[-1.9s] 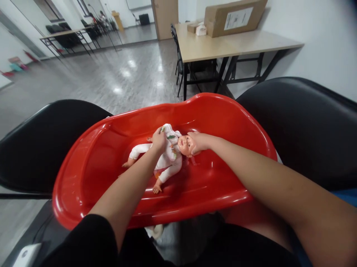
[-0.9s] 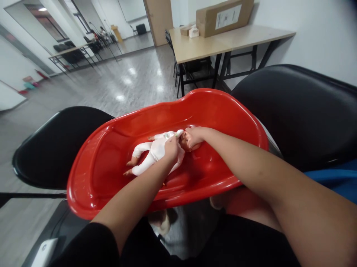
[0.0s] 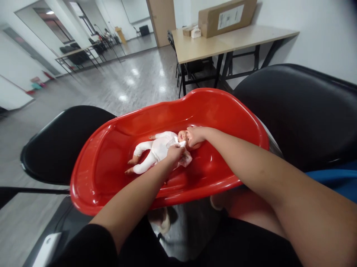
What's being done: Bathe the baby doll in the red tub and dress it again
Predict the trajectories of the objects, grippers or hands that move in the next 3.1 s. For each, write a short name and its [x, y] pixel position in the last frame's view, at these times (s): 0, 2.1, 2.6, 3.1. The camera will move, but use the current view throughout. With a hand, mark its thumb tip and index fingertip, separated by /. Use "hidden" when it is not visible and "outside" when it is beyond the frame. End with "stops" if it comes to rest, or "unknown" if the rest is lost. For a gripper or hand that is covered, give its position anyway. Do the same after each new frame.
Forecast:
white patterned washcloth: [185, 154] [162, 154] [175, 133] [171, 138]
left hand: [184, 152]/[184, 150] [172, 140]/[169, 135] [172, 139]/[176, 129] [172, 146]/[179, 145]

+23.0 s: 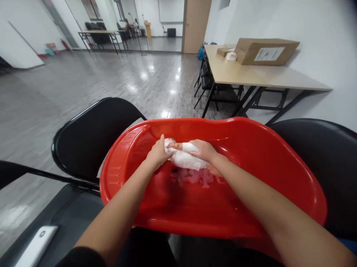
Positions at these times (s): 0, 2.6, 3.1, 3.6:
white patterned washcloth: [169, 145] hidden hidden [226, 155]
left hand: [174, 154]/[166, 137] [185, 164]/[184, 149] [185, 165]/[183, 149] [186, 162]/[183, 146]

